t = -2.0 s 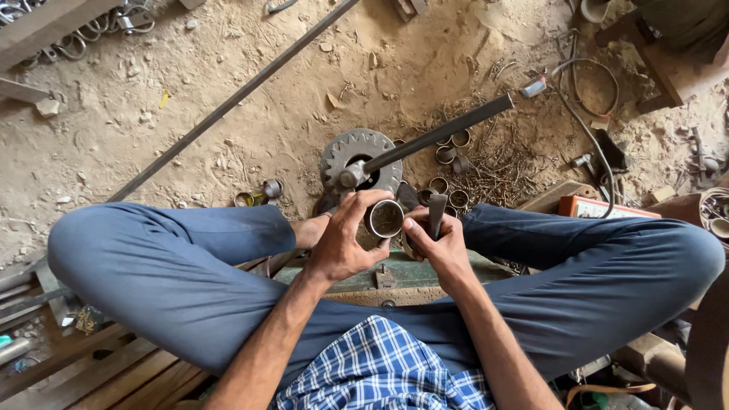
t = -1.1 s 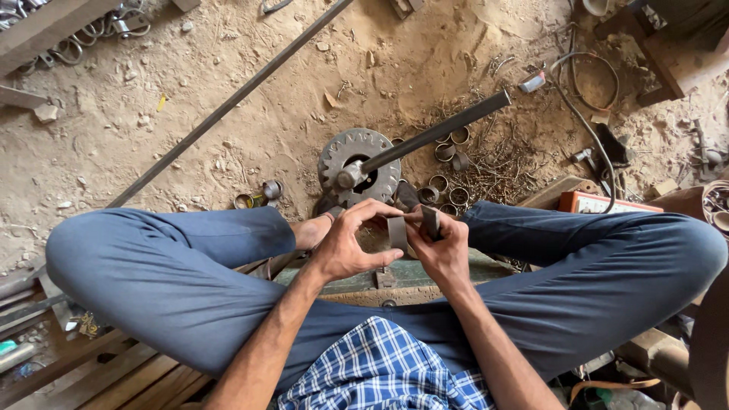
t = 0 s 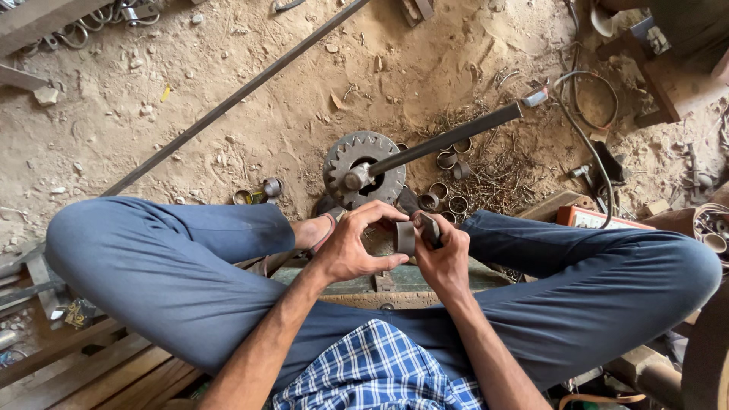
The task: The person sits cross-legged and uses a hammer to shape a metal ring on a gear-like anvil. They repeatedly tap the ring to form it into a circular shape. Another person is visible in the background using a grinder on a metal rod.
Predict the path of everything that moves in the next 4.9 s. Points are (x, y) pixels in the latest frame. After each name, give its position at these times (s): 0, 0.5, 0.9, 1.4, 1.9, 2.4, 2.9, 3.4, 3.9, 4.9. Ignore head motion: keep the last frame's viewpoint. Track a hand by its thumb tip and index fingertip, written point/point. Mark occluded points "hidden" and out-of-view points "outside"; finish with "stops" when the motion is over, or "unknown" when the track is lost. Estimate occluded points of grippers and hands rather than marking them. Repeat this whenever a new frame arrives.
wide metal ring: (404, 238) (402, 235) (404, 236) (405, 239) (402, 246) (400, 243) (399, 238) (393, 233) (359, 204) (367, 206)
flat metal file: (431, 230) (433, 228) (435, 227) (428, 226) (436, 222) (430, 231) (428, 228) (436, 222) (368, 274) (380, 295)
left hand: (403, 261)/(405, 220) (402, 257)/(403, 217) (400, 257)/(407, 214) (400, 260)/(408, 219) (398, 270)/(412, 229) (401, 263)/(399, 226) (400, 260)/(397, 221) (394, 250)/(397, 216) (358, 211)/(360, 181) (371, 221)/(370, 191)
right hand: (414, 230)/(418, 217) (411, 228)/(417, 220) (414, 227)/(413, 222) (420, 230)/(416, 222) (416, 229)/(415, 238) (400, 239)/(411, 238) (405, 232)/(405, 226) (415, 224)/(410, 230) (378, 286)/(365, 263) (366, 285)/(377, 276)

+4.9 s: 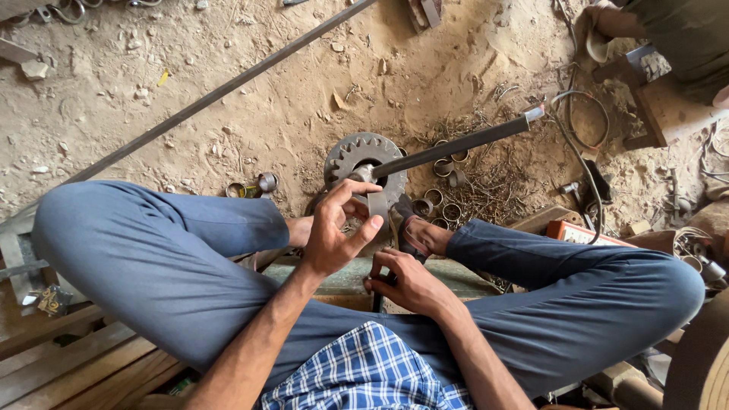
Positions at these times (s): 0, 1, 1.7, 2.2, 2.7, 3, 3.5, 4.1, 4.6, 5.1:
wide metal ring: (376, 206) (352, 186) (331, 184) (342, 173) (340, 171) (340, 175) stops
ball-peen hammer: (435, 151) (435, 151) (432, 170) (425, 207) (425, 210) (398, 207) (412, 213) (420, 223) stops
flat metal file: (379, 295) (378, 303) (364, 305) stops
left hand: (380, 221)/(379, 191) (333, 183)/(348, 162) (311, 188)/(331, 161) (351, 185)/(332, 154) (350, 190)/(326, 154) (351, 196)/(332, 158) (355, 198)/(338, 160) (356, 195)/(330, 159) (359, 194)/(332, 161) (360, 193)/(336, 164)
right hand: (366, 285)/(376, 276) (372, 290)/(371, 284) (406, 180)/(418, 155) (408, 207)/(421, 208) (401, 202)/(412, 198) (380, 206)/(398, 205) (394, 209)/(410, 214) (400, 215)/(423, 177) stops

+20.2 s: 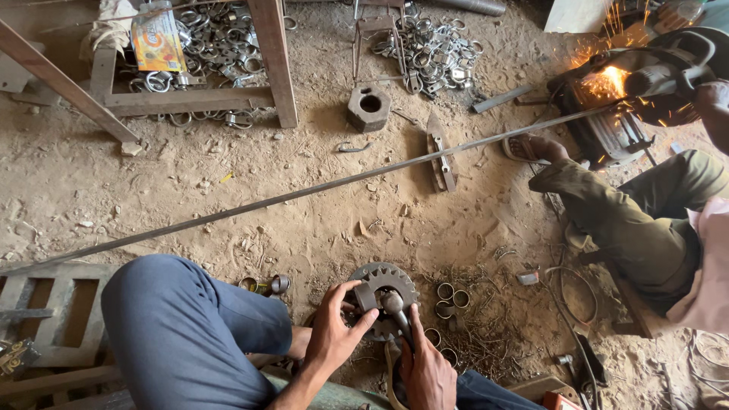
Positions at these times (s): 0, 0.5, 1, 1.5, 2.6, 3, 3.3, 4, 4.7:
right hand: (402, 343)/(420, 302) (403, 344)/(419, 302) (402, 342)/(416, 302) (411, 348)/(424, 316) (414, 342)/(424, 306) (409, 352)/(414, 313) (410, 356)/(417, 321) (403, 349)/(411, 315) (403, 351)/(410, 318)

